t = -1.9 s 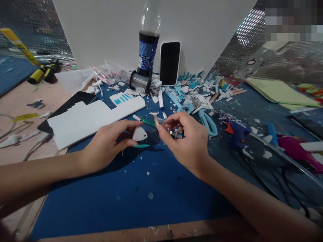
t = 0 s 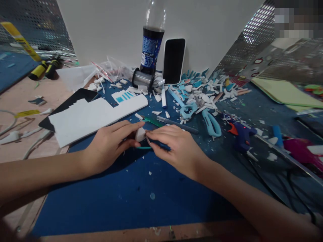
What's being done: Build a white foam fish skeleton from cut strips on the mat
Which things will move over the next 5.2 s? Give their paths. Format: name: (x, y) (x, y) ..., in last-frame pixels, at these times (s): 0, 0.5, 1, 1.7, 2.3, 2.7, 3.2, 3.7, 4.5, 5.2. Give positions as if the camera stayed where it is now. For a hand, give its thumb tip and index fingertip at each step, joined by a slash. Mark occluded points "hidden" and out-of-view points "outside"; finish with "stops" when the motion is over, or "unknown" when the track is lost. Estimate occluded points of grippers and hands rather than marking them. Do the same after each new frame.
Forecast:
small triangular foam fish head: (140, 135) (141, 136) (141, 133) (141, 138) (142, 137) (141, 136) (141, 132) (136, 121) (145, 138) (151, 125)
left hand: (138, 137)/(145, 125) (139, 138)/(147, 127) (138, 135)/(144, 122) (140, 140)/(145, 126) (141, 141)/(146, 128) (140, 139)/(145, 126) (137, 137)/(141, 124) (136, 115)/(137, 130) (144, 132)/(145, 152) (138, 127)/(137, 120)
right hand: (151, 141)/(145, 137) (151, 139)/(145, 139) (152, 138)/(147, 130) (151, 142)/(146, 143) (154, 141)/(148, 140) (153, 142)/(147, 142) (167, 124)/(164, 115) (171, 121)/(159, 117) (144, 146)/(148, 143) (154, 127)/(153, 137)

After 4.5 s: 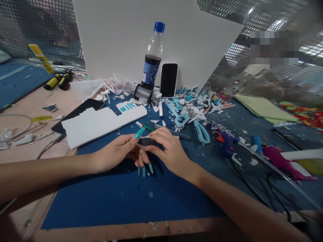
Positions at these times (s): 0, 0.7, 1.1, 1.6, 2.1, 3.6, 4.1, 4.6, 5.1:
small triangular foam fish head: (145, 141) (151, 131) (141, 147) (138, 144) (136, 142) (135, 142) (136, 143) (137, 141) hidden
light blue marker pen: (171, 108) (171, 108) (171, 108) (171, 108) (171, 108) (171, 108) (171, 108) (173, 94) (167, 135)
left hand: (146, 135)/(145, 153) (140, 131)/(139, 126) (142, 157)/(135, 140) (128, 117)/(123, 125) (138, 150)/(124, 139) (140, 150)/(127, 140) (141, 153)/(128, 141) (140, 150)/(128, 138) (137, 148)/(138, 145)
right hand: (145, 147)/(148, 146) (153, 133)/(152, 141) (144, 142)/(147, 148) (156, 127)/(142, 132) (175, 117)/(163, 129) (161, 127)/(163, 137) (173, 114)/(174, 114) (171, 101)/(169, 101) (165, 116)/(156, 145)

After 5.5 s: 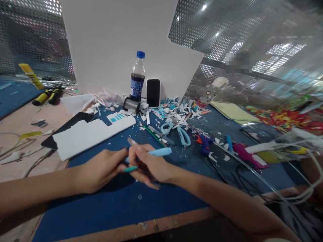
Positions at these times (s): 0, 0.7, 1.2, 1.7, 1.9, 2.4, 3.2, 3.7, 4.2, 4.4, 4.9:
light blue marker pen: (150, 155) (158, 224) (191, 145) (140, 130) (139, 132) stops
left hand: (125, 161)/(126, 164) (124, 211)/(126, 209) (129, 201)/(128, 184) (134, 192)/(124, 175) (132, 186)/(124, 175) (130, 182)/(125, 175) stops
right hand: (138, 142)/(139, 164) (134, 241)/(150, 239) (187, 130)/(168, 144) (125, 129)/(136, 139) (123, 132)/(135, 141) (123, 133)/(135, 142) stops

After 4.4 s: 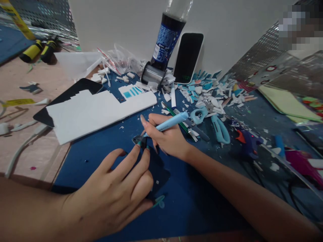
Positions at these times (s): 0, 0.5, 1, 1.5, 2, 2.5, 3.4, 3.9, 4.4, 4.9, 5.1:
small triangular foam fish head: (139, 141) (140, 141) (140, 140) (140, 140) (140, 140) (142, 142) (144, 146) (144, 146) (145, 141) (146, 137) (144, 144)
light blue marker pen: (168, 124) (169, 124) (169, 125) (168, 125) (178, 124) (205, 124) (161, 231) (169, 217) (197, 187) (193, 104) (194, 103)
left hand: (153, 195)/(144, 179) (153, 194)/(144, 179) (153, 194)/(143, 179) (153, 193)/(145, 178) (153, 193)/(144, 178) (134, 131)/(138, 134) (136, 198)/(134, 166) (139, 216)/(133, 203) (146, 178)/(143, 144) (146, 144)/(136, 135) (145, 144)/(134, 144)
right hand: (142, 121)/(159, 136) (142, 120)/(159, 137) (142, 122)/(159, 138) (143, 122)/(159, 137) (149, 117)/(162, 135) (192, 100)/(176, 119) outside/(127, 241) (125, 237)/(111, 205) (187, 163)/(162, 114) (191, 102)/(181, 100) (198, 102)/(184, 96)

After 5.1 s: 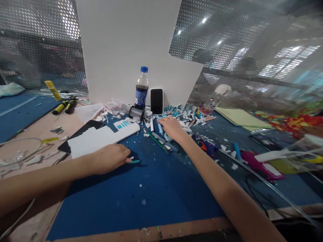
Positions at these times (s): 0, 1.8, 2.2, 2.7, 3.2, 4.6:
black spool of silvery line: (136, 113) (140, 83) (131, 75) (126, 82) (136, 70) (133, 82)
left hand: (131, 157)/(124, 160) (132, 63)/(140, 74) (122, 60)/(129, 68) (123, 75)/(125, 77) (127, 67)/(139, 72) (138, 80)/(137, 79)

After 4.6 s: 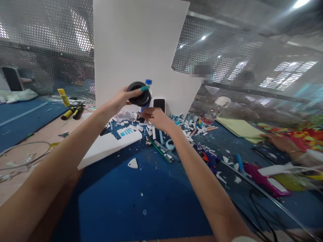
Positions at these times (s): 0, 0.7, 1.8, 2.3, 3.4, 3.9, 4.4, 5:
black spool of silvery line: (139, 94) (142, 104) (142, 104) (138, 93) (135, 117) (137, 120) (137, 120) hidden
left hand: (143, 93)/(142, 91) (147, 106)/(146, 94) (143, 108)/(147, 100) (137, 89)/(139, 92) (138, 116)/(137, 118) (142, 120)/(137, 106) (141, 120)/(141, 117) (144, 126)/(149, 121)
right hand: (143, 115)/(144, 121) (146, 115)/(142, 119) (147, 120)/(141, 123) (145, 114)/(149, 123) (152, 113)/(153, 120) (157, 105)/(157, 111) (154, 111)/(156, 117) (149, 121)/(158, 128)

